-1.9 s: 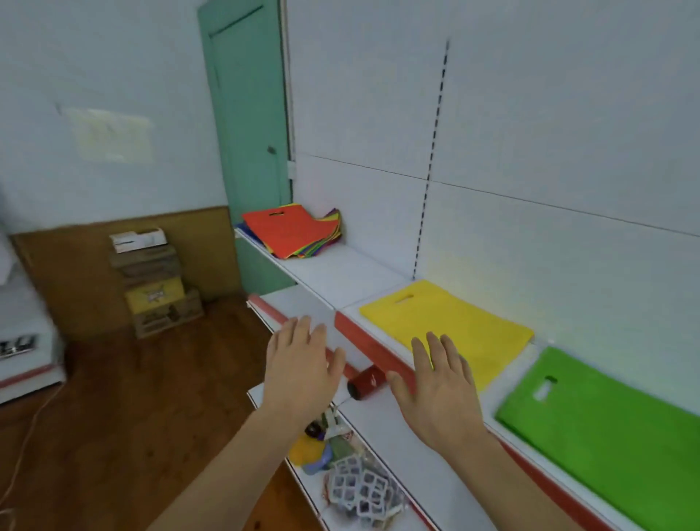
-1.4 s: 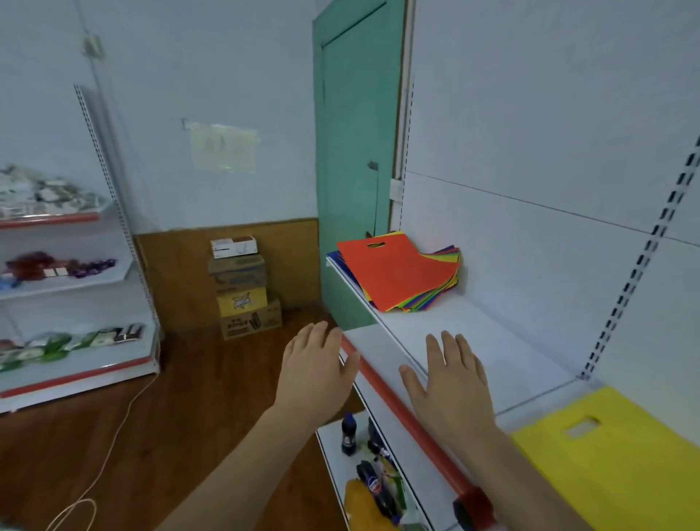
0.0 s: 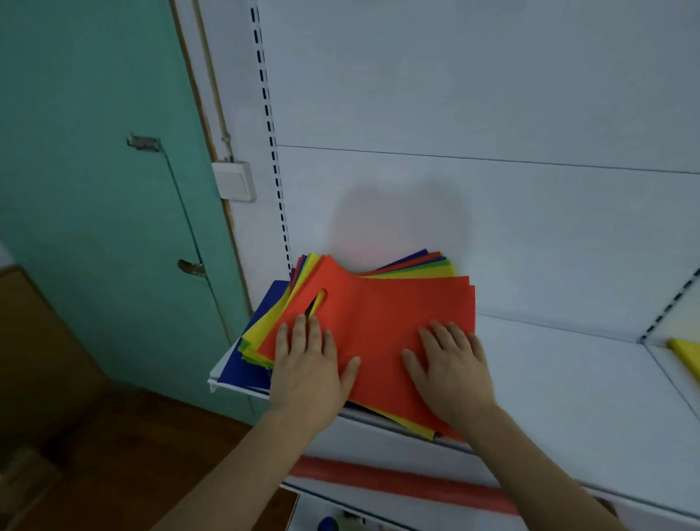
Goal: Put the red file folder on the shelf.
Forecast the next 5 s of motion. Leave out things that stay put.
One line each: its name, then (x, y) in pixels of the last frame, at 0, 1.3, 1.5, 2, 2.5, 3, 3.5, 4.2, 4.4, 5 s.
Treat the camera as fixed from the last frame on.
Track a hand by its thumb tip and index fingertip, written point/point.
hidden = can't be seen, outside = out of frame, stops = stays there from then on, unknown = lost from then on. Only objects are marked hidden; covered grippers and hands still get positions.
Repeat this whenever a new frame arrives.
red file folders: (383, 334) (417, 354) (426, 329) (465, 281) (528, 306) outside hidden hidden hidden hidden
left hand: (357, 356)/(325, 330) (390, 382)/(384, 342) (372, 348)/(348, 321) (361, 267)/(371, 265) (407, 284)/(420, 276) outside outside unknown
right hand: (406, 352)/(424, 331) (479, 373)/(481, 379) (500, 335)/(514, 342) (548, 339)/(564, 327) (670, 421)/outside outside unknown

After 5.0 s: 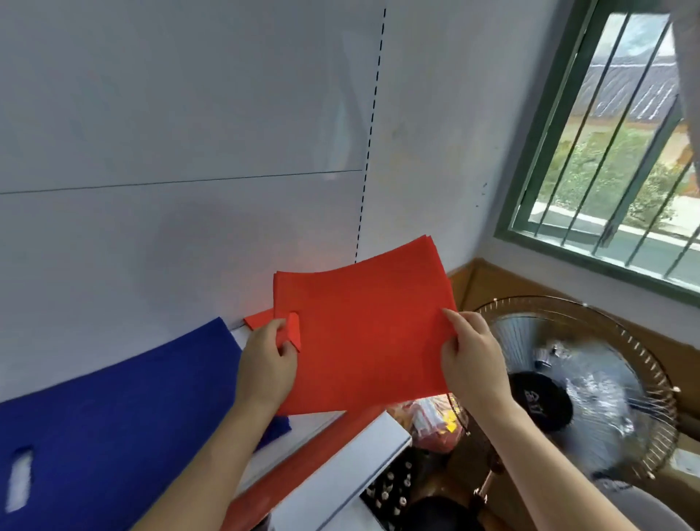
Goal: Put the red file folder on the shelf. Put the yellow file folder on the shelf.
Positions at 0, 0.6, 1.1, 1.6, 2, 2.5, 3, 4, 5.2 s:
red file folders: (366, 334) (342, 329) (340, 332) (346, 325) stops
left hand: (286, 342)/(284, 321) (284, 344)/(280, 353) (310, 349)/(276, 361) (296, 339)/(256, 337) (182, 439)/(93, 453) unknown
right hand: (454, 343)/(449, 314) (397, 310)/(387, 298) (377, 325)/(382, 319) (357, 322)/(355, 298) (246, 408)/(232, 349) unknown

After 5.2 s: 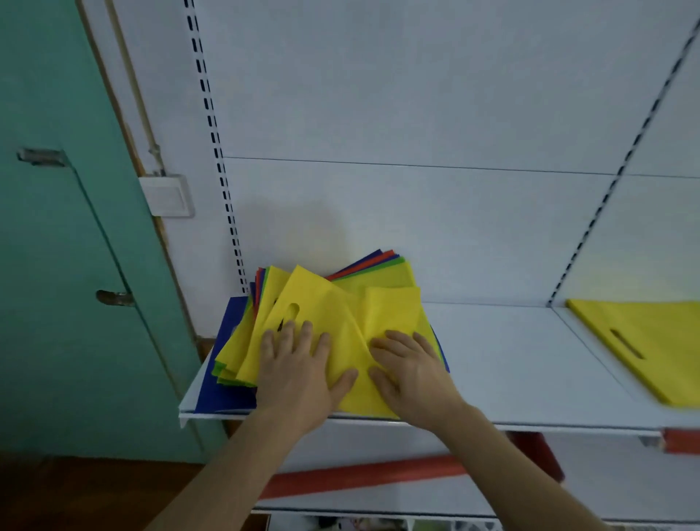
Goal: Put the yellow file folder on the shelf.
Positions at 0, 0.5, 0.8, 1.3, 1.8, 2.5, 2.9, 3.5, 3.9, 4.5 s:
yellow file folders: (341, 339) (359, 351) (377, 347) (377, 349) (400, 354) (395, 298) (396, 278) (558, 358) outside (640, 355)
left hand: (354, 372)/(325, 334) (347, 377)/(327, 353) (368, 357)/(339, 332) (348, 358)/(322, 334) (374, 357)/(350, 307) (316, 287)/(299, 261) (314, 290)/(320, 281) (467, 319)/(467, 308) (642, 370)/(642, 347) (621, 345)/(607, 330)
right hand: (370, 374)/(369, 356) (409, 355)/(422, 342) (444, 352)/(458, 321) (427, 342)/(436, 347) (434, 340)/(436, 339) (468, 288)/(473, 291) (474, 315)/(475, 315) outside outside outside

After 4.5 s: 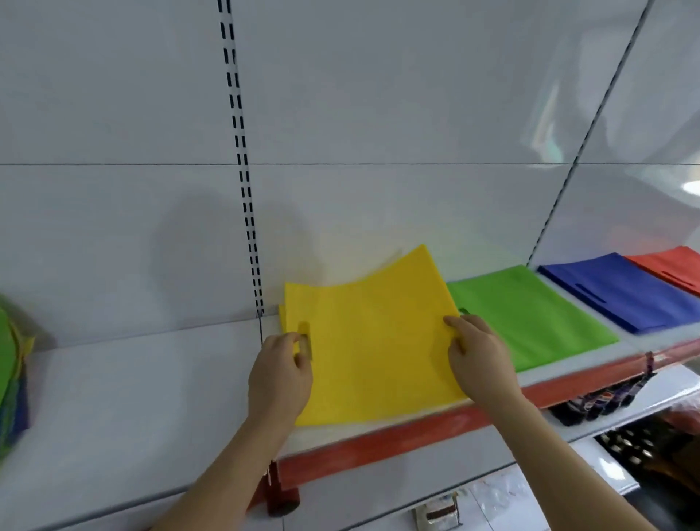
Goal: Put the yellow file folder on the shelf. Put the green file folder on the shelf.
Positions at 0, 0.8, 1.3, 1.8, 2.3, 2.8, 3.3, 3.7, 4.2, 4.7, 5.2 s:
yellow file folders: (374, 345) (352, 349) (360, 328) stops
green file folders: (7, 356) (7, 356) (7, 356) (7, 356) outside outside outside outside outside outside outside
left hand: (300, 354)/(297, 336) (328, 356)/(289, 350) (231, 383)/(186, 371) outside outside outside outside outside outside outside outside
right hand: (460, 348)/(449, 325) (416, 347)/(427, 334) (328, 367)/(334, 328) outside/(54, 416) outside outside outside/(30, 374) (9, 412)/(82, 355) (34, 406)/(28, 401) (44, 388)/(44, 391) outside

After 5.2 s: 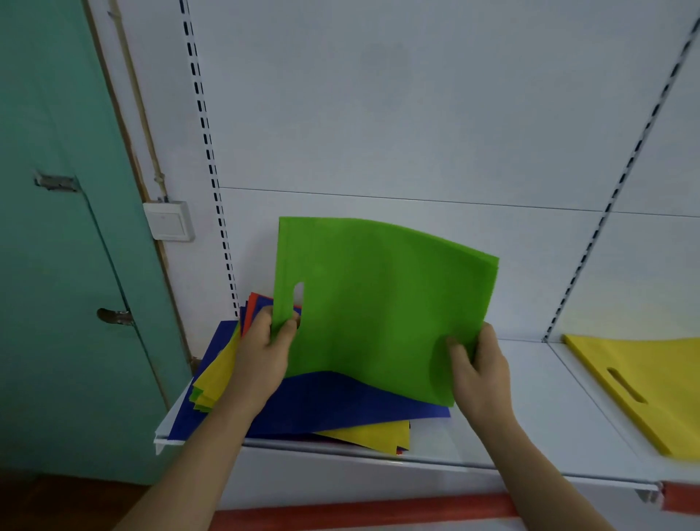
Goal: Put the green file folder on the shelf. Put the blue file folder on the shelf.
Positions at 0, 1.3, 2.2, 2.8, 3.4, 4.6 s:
green file folders: (381, 307) outside outside outside outside outside
left hand: (296, 318)/(303, 305) outside outside outside outside (354, 423)/(306, 408)
right hand: (455, 347)/(461, 344) outside outside outside outside (393, 394)/(387, 357)

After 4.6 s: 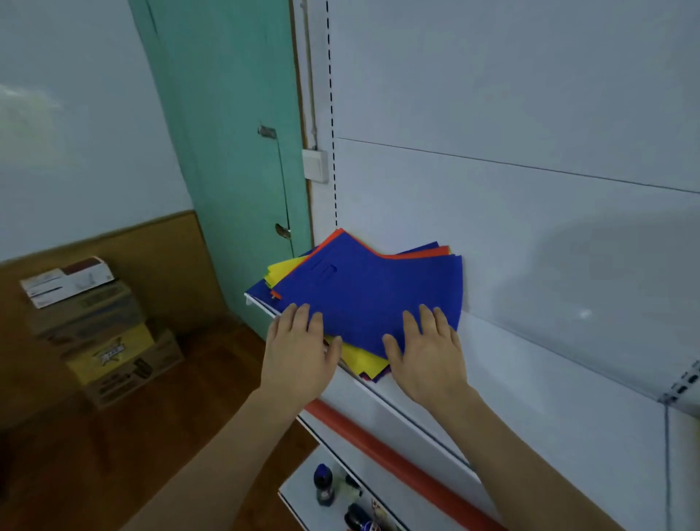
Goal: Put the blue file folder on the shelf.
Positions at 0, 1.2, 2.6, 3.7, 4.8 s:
blue file folders: (370, 293) (375, 305) (408, 259) outside hidden
left hand: (338, 336)/(317, 311) (347, 323)/(345, 309) (345, 229)/(349, 242) (683, 504)/outside unknown
right hand: (389, 338)/(411, 313) (437, 322)/(459, 321) (470, 292)/(489, 291) unknown

